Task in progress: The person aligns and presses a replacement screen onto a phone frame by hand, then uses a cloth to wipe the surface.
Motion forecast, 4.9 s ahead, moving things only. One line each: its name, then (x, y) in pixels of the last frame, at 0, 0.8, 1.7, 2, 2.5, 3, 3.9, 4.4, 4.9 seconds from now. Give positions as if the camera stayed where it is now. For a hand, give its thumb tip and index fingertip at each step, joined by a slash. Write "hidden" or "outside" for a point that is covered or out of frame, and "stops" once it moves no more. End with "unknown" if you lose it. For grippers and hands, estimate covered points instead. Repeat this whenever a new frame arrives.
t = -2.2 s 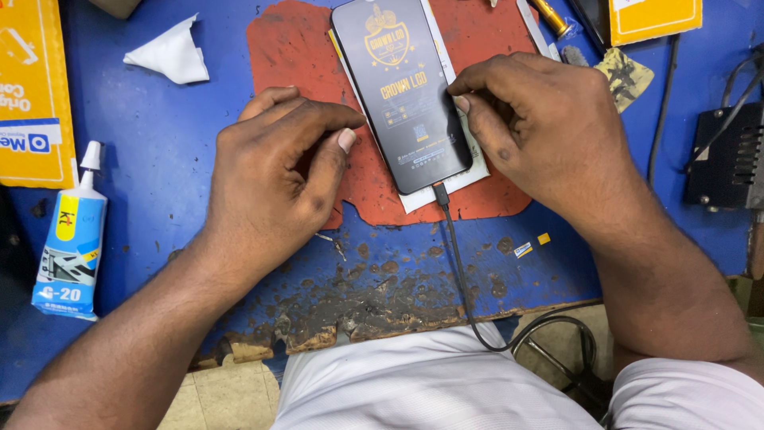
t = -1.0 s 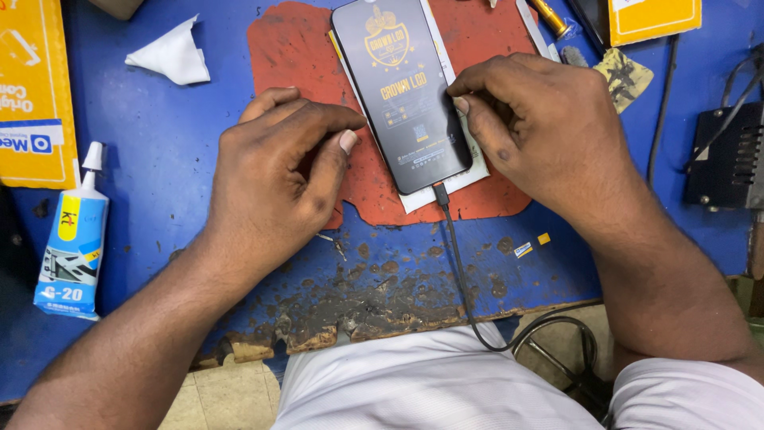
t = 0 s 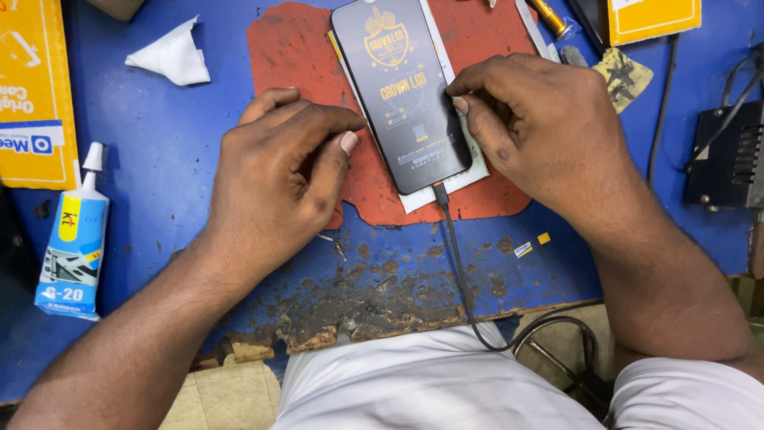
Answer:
small flat metal strip: hidden (489, 84) (501, 87) hidden hidden hidden hidden (523, 55) (521, 51)
right hand: (460, 99)/(465, 91) (498, 81)/(478, 64) (503, 108)/(503, 70) (512, 79)/(503, 54) (513, 71)/(504, 61) (552, 131)/(538, 114) (545, 142)/(525, 137) (533, 52)/(530, 38) (529, 62)/(513, 37)

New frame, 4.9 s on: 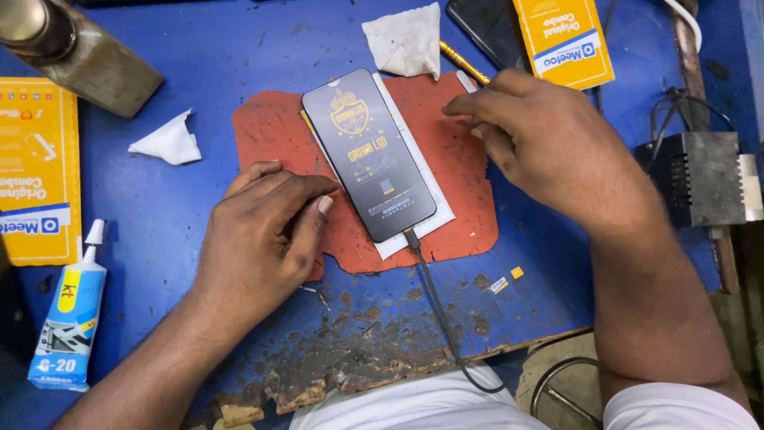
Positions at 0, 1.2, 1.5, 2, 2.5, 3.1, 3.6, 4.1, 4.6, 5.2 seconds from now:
small crumpled white cloth: (170, 141) (170, 141) (170, 141) (170, 141) (170, 141) (170, 141) (170, 141) (170, 141) (167, 123) (165, 101)
left hand: (326, 199)/(332, 188) (325, 201)/(331, 190) (327, 202)/(331, 191) (328, 201)/(333, 190) (327, 202)/(334, 191) (328, 202)/(332, 191) (330, 196)/(337, 185) (329, 197)/(336, 186) (332, 197)/(336, 185) (225, 158)/(233, 132)
right hand: (475, 128)/(458, 110) (464, 138)/(476, 121) (460, 135)/(475, 120) (469, 115)/(475, 103) (478, 107)/(476, 98) (490, 96)/(485, 100) (543, 69)/(495, 34) (529, 65)/(509, 52) (598, 40)/(561, 101) (507, 72)/(508, 65)

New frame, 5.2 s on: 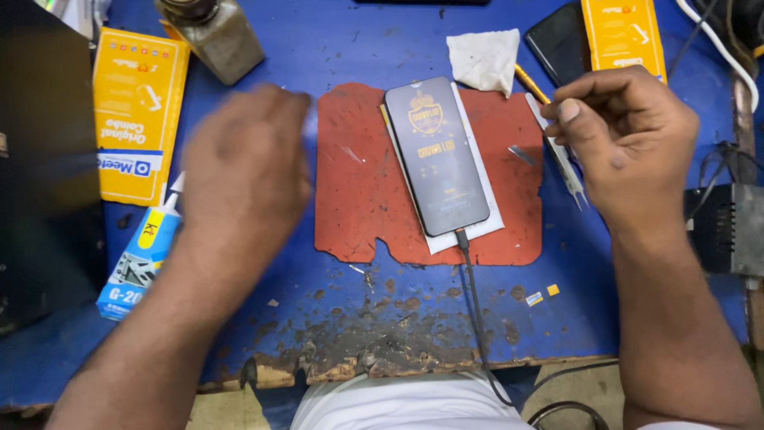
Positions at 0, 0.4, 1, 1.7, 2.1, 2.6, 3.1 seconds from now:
small crumpled white cloth: (268, 86) (271, 73) (526, 199) (534, 151) (526, 144) (558, 150) (564, 148)
left hand: (297, 145)/(309, 123) (267, 109)/(263, 103) (395, 217)/(416, 209) (350, 152)/(395, 137) (360, 162)/(386, 133) (362, 165)/(381, 139) (364, 166)/(381, 137)
right hand: (565, 102)/(567, 97) (538, 112)/(539, 114) (542, 207)/(521, 172) (563, 127)/(557, 121) (558, 121)/(557, 115) (580, 133)/(569, 119) (586, 131)/(603, 108)

